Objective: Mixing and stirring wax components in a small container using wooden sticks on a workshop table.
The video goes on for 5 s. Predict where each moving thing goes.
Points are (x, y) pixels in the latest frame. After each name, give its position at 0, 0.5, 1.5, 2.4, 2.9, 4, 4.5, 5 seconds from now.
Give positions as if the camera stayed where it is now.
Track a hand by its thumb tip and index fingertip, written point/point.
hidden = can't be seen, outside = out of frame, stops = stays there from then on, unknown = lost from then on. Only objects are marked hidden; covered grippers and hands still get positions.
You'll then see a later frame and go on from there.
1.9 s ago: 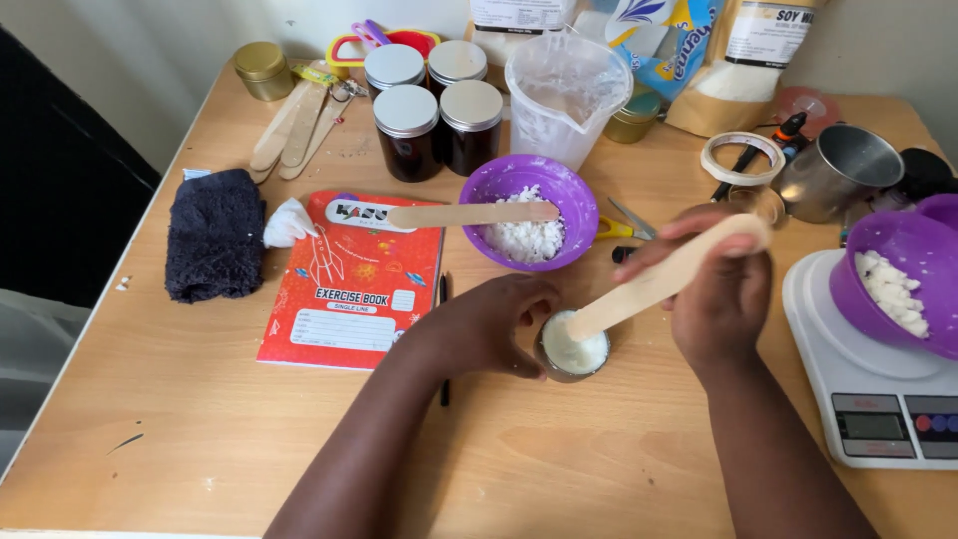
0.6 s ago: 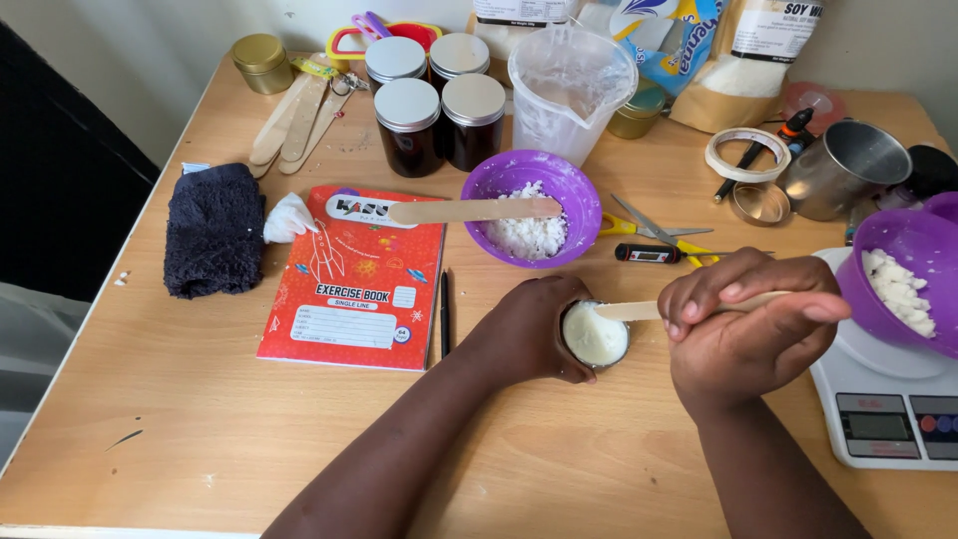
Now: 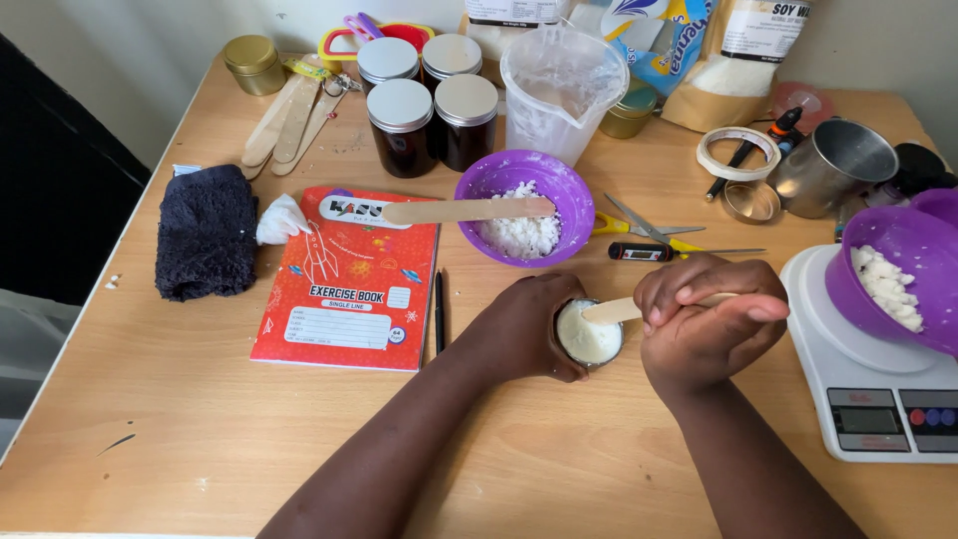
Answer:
flat wooden stirring stick: (669, 305) (665, 290) (661, 266) (687, 298) (666, 301) (706, 288) (681, 307) (667, 286)
left hand: (578, 382)/(583, 319) (578, 382)/(583, 319) (574, 382)/(589, 307) (580, 379)/(592, 306) (575, 380)/(591, 300) (576, 388)/(581, 276) (577, 378)/(589, 305) (573, 380)/(592, 300)
right hand: (779, 316)/(691, 301) (786, 271)/(697, 277) (772, 197)/(697, 230) (822, 308)/(722, 297) (772, 310)/(682, 302) (864, 267)/(743, 281) (802, 324)/(703, 311) (773, 261)/(684, 279)

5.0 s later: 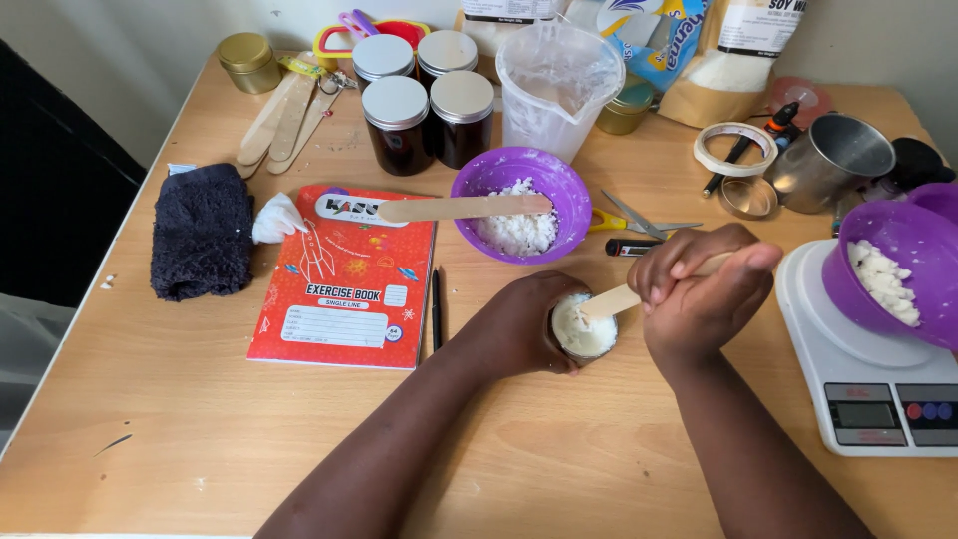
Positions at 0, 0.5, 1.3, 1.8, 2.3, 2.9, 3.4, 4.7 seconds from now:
flat wooden stirring stick: (665, 283) (673, 269) (673, 301) (664, 276) (687, 285) (646, 316) (649, 283) (653, 312)
left hand: (572, 377)/(590, 297) (565, 356)/(579, 266) (574, 372)/(588, 304) (570, 373)/(588, 308) (575, 378)/(579, 288) (572, 370)/(585, 289) (573, 370)/(588, 292) (576, 366)/(587, 300)
right hand: (771, 257)/(682, 275) (807, 216)/(718, 247) (788, 318)/(697, 306) (788, 240)/(697, 263) (831, 272)/(720, 281) (754, 361)/(659, 335) (751, 257)/(661, 278) (752, 338)/(668, 324)

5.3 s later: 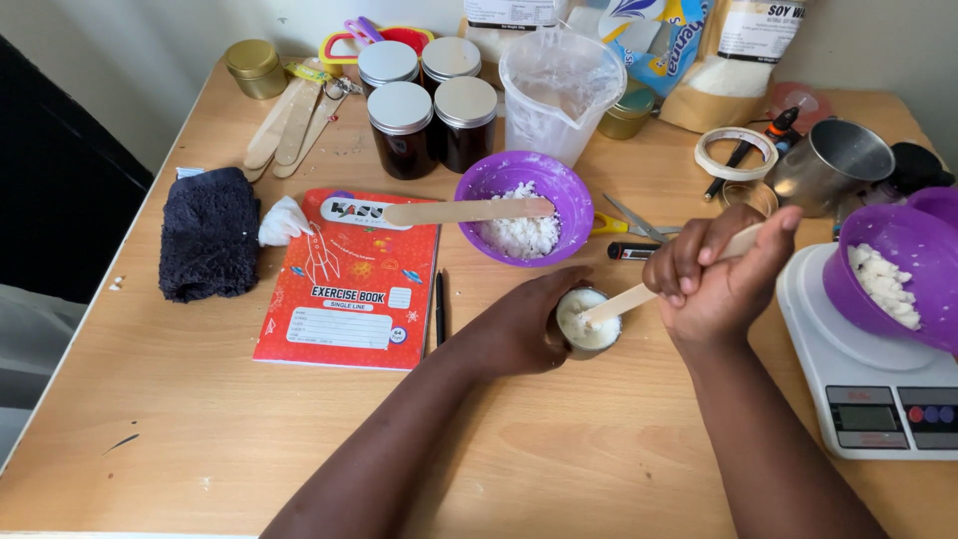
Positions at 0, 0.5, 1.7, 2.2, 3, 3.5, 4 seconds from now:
flat wooden stirring stick: (677, 274) (687, 303) (683, 286) (668, 307) (670, 267) (653, 278) (687, 311)
left hand: (568, 351)/(589, 274) (587, 366)/(587, 296) (557, 343)/(582, 268) (582, 364)/(585, 292) (581, 366)/(588, 291) (584, 380)/(586, 281) (594, 373)/(574, 296)
right hand: (793, 214)/(708, 263) (821, 309)/(706, 318) (805, 256)/(709, 285) (775, 333)/(683, 324) (786, 219)/(698, 254) (735, 245)/(650, 266) (790, 335)/(696, 323)

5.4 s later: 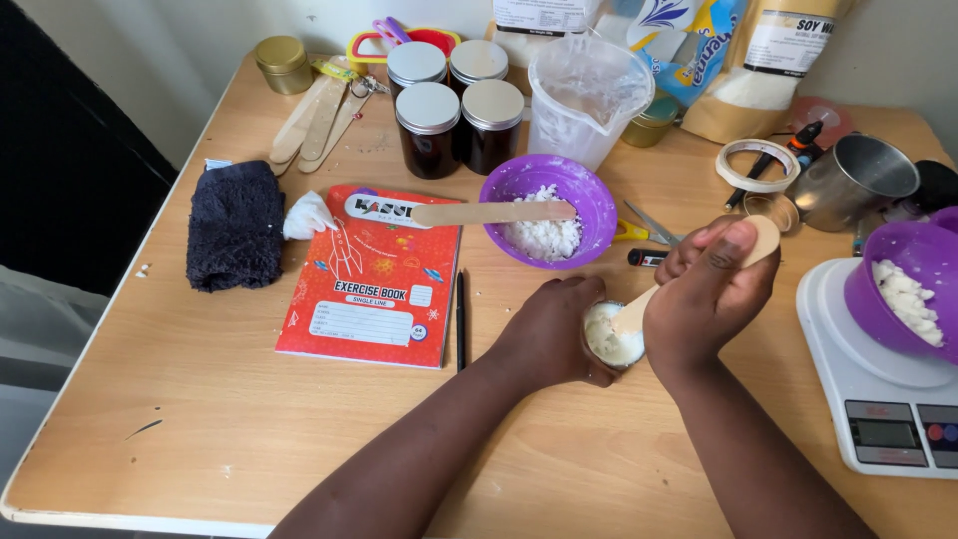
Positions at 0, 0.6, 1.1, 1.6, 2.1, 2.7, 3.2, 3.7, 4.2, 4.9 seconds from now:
flat wooden stirring stick: (693, 279) (662, 277) (698, 282) (692, 281) (669, 276) (654, 271) (645, 272) (708, 276) (721, 315) (737, 292)
left hand: (606, 384)/(599, 321) (602, 394)/(608, 321) (612, 403)/(607, 296) (606, 385)/(609, 320) (592, 388)/(609, 314) (585, 388)/(604, 325) (575, 366)/(613, 294) (583, 372)/(607, 308) (591, 370)/(600, 306) (575, 374)/(601, 275)
right hand: (751, 231)/(704, 249) (709, 229)/(657, 249) (751, 228)/(714, 242) (731, 238)/(710, 231) (700, 222)/(674, 222) (680, 223)/(650, 227) (666, 229)/(632, 233) (734, 229)/(733, 227) (750, 282)/(721, 316) (768, 248)/(753, 290)

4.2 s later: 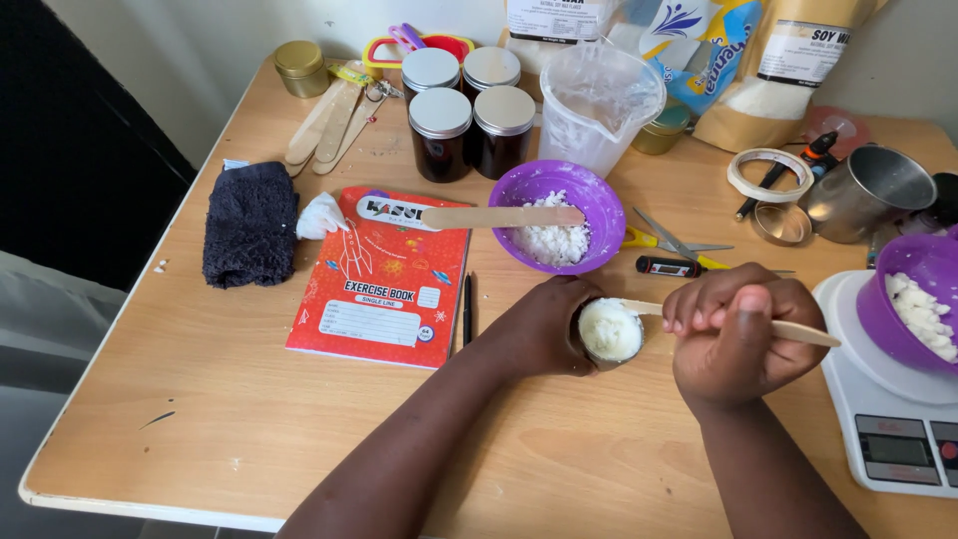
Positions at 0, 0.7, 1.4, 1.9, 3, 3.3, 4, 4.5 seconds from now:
flat wooden stirring stick: (726, 320) (743, 298) (700, 292) (690, 289) (648, 285) (687, 274) (689, 284) (669, 281)
left hand: (596, 373)/(606, 310) (580, 377)/(608, 280) (625, 384)/(609, 298) (614, 374)/(607, 307) (596, 393)/(611, 317) (593, 366)/(615, 276) (598, 382)/(608, 312) (592, 381)/(611, 317)
right hand: (755, 288)/(726, 321) (775, 255)/(759, 296) (729, 242)/(740, 225) (727, 244)/(731, 229) (652, 242)/(648, 225) (711, 228)/(715, 218) (729, 241)/(723, 217) (702, 239)/(691, 215)

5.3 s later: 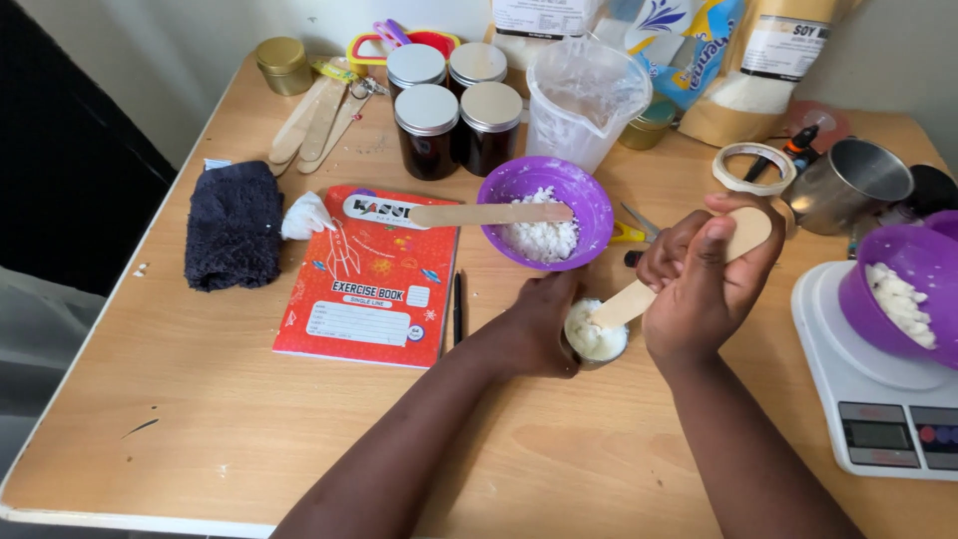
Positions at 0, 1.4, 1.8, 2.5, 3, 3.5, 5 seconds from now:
flat wooden stirring stick: (680, 269) (666, 280) (666, 268) (707, 277) (670, 280) (676, 272) (689, 280)
left hand: (565, 370)/(588, 282) (585, 390)/(609, 323) (585, 387)/(618, 327) (602, 378)/(606, 307) (605, 376)/(602, 305) (600, 382)/(604, 318) (587, 367)/(599, 279)
right hand: (732, 221)/(720, 200) (690, 232)/(690, 205) (696, 212)/(689, 191) (737, 227)/(752, 206) (696, 234)/(701, 201) (700, 228)/(704, 198) (714, 229)/(724, 218)

